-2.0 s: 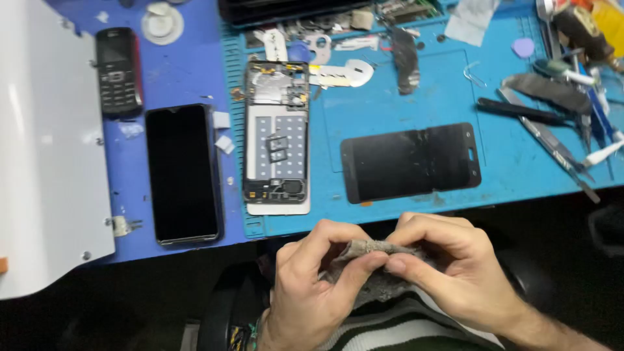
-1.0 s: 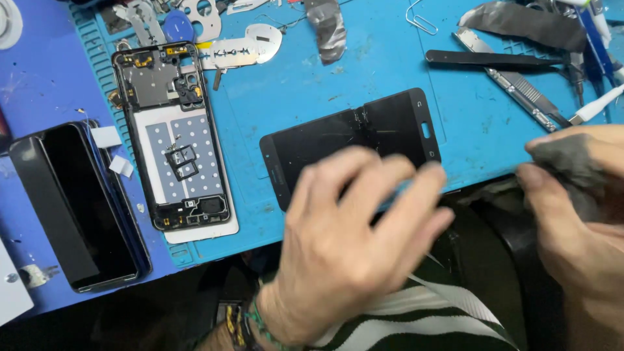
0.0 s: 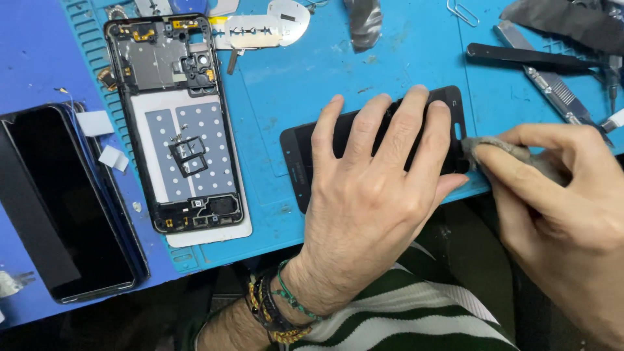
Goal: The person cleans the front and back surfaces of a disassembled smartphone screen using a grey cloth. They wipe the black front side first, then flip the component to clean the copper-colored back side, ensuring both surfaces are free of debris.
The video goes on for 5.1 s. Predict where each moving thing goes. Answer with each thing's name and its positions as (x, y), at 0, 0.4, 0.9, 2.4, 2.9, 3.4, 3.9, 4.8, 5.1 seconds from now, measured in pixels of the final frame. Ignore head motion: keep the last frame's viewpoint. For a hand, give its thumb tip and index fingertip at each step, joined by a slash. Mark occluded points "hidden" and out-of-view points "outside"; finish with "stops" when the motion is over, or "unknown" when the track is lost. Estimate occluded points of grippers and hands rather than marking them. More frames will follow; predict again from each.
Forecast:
grey cloth: (509, 156) (546, 138) (533, 146) (476, 161) (462, 154) (453, 133) (461, 171) (444, 141) (423, 117)
black detached smartphone screen: (373, 148) (374, 154) (344, 153) (343, 155) (342, 153) (341, 152) (339, 155) stops
left hand: (456, 177)/(439, 104) (448, 178)/(456, 91) (428, 191)/(424, 94) (416, 179)/(405, 137) (414, 180)/(402, 137) (412, 182)/(400, 139) (413, 186)/(390, 150) (407, 187)/(383, 130) (411, 182)/(383, 128)
right hand: (494, 176)/(480, 144) (539, 158)/(534, 135) (520, 155)/(523, 139) (477, 189)/(445, 155) (465, 184)/(433, 140) (448, 145)/(427, 122) (469, 199)/(433, 158) (451, 167)/(421, 130) (442, 151)/(406, 100)

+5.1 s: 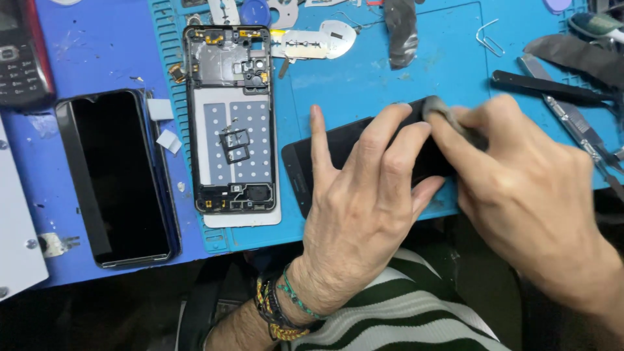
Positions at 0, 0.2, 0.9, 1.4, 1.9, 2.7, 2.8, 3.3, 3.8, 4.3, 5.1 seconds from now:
grey cloth: (452, 119) (455, 138) (454, 126) (471, 179) (469, 155) (464, 175) (489, 207) (531, 180) (538, 178) (517, 154) (483, 140)
black detached smartphone screen: (366, 156) (368, 154) (367, 156) (366, 157) (364, 154) (365, 156) (362, 157) (377, 158) (405, 175) (405, 183) (403, 182)
left hand: (438, 178)/(421, 120) (439, 179)/(422, 119) (438, 180)/(420, 123) (450, 198)/(423, 125) (461, 204)/(430, 113) (455, 207)/(422, 111) (455, 209)/(416, 110) (428, 198)/(403, 97) (449, 212)/(470, 126) (462, 206)/(474, 189) (458, 192)/(458, 191)
right hand: (468, 151)/(438, 103) (481, 179)/(443, 130) (467, 151)/(439, 107) (490, 214)/(463, 176) (478, 200)/(459, 145) (482, 216)/(453, 174) (519, 241)/(472, 197) (522, 208)/(520, 183) (530, 207)/(529, 183) (534, 187)/(489, 155) (503, 177)/(465, 146)

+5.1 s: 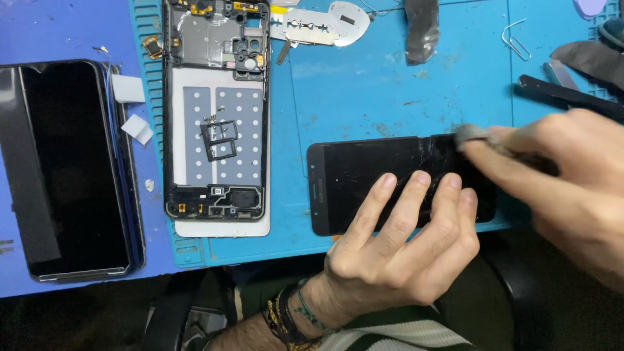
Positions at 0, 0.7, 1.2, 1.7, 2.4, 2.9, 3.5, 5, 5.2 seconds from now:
grey cloth: (487, 141) (461, 160) (448, 151) (406, 145) (395, 140) (371, 150) (352, 156) (338, 200) (334, 177)
black detached smartphone screen: (400, 182) (405, 180) (406, 177) (406, 180) (408, 179) (401, 183) (397, 183) (408, 168) (411, 175)
left hand: (461, 196)/(461, 195) (455, 200)/(461, 185) (451, 201)/(461, 186) (415, 245)/(432, 221) (404, 243)/(428, 215) (400, 243)/(423, 218) (403, 247)/(417, 223) (403, 265)/(425, 245) (405, 263)/(426, 236)
right hand: (506, 184)/(469, 147) (488, 201)/(450, 170) (480, 195)/(434, 157) (442, 181)/(389, 150) (432, 191)/(386, 149) (409, 193)/(363, 165) (388, 198)/(344, 165) (378, 234)/(330, 208) (374, 208)/(331, 179)

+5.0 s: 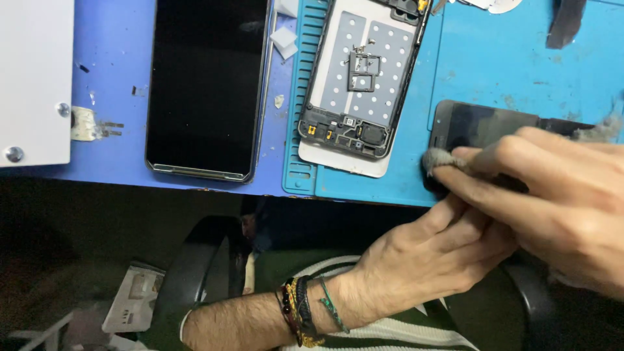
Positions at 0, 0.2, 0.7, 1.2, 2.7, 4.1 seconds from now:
grey cloth: (447, 161) (445, 139) (518, 184) (490, 196) (568, 222) (554, 227)
black detached smartphone screen: (507, 151) (506, 159) (514, 159) (514, 159) (514, 159) (487, 167)
left hand: (485, 241)/(521, 222) (487, 240)/(523, 214) (531, 290)/(544, 290) (422, 223)/(423, 229) (431, 216)/(446, 236) (467, 210)/(498, 206)
right hand: (480, 201)/(440, 166) (479, 176)/(444, 140) (527, 204)/(505, 194) (515, 240)/(473, 199) (579, 253)/(551, 210) (556, 252)/(536, 222)

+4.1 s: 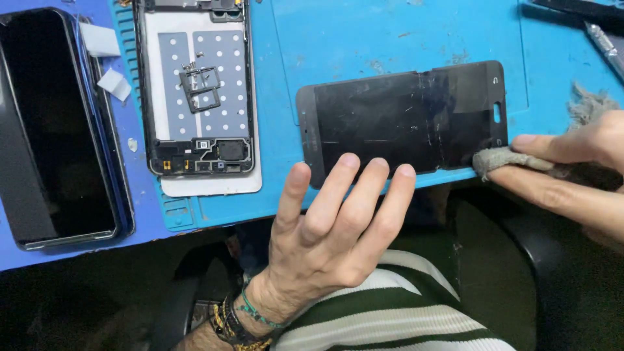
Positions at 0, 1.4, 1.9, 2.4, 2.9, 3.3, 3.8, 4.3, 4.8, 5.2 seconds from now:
grey cloth: (517, 161) (476, 171) (579, 151) (501, 158) (507, 176) (516, 167) (517, 173) (494, 171) (479, 130) (470, 131)
left hand: (390, 178)/(410, 168) (385, 182)/(407, 175) (383, 184)/(401, 175) (384, 182)/(402, 175) (386, 183)/(404, 180) (389, 182)/(405, 177) (387, 182)/(405, 179) (390, 184)/(406, 176) (393, 183)/(408, 175) (396, 184)/(412, 176)
right hand: (527, 188)/(497, 161) (510, 195)/(475, 173) (567, 190)/(569, 158) (526, 179)/(515, 155) (500, 196)/(532, 184) (515, 200)/(509, 175) (547, 195)/(500, 174) (536, 196)/(479, 168) (537, 166)/(474, 136) (533, 155)/(464, 135)

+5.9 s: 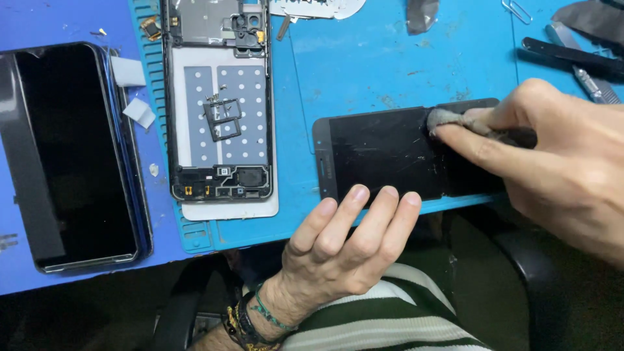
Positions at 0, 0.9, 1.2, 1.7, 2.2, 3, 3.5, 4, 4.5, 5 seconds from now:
grey cloth: (458, 121) (429, 159) (428, 176) (430, 118) (407, 120) (401, 127) (408, 137) (391, 170) (377, 183) (372, 181)
left hand: (400, 202)/(415, 195) (398, 209)/(411, 199) (391, 227)/(408, 214) (390, 232)/(400, 234) (389, 232)/(393, 238) (382, 230)/(390, 232) (378, 234)/(389, 238) (369, 238)/(373, 245) stops
right hand: (513, 158)/(448, 142) (483, 169)/(424, 155) (477, 189)/(425, 169) (475, 150)/(419, 143) (447, 165)/(393, 142) (439, 168)/(386, 153) (433, 175)/(387, 165) (425, 184)/(378, 179) (422, 191)/(367, 184) (424, 193)/(369, 185)

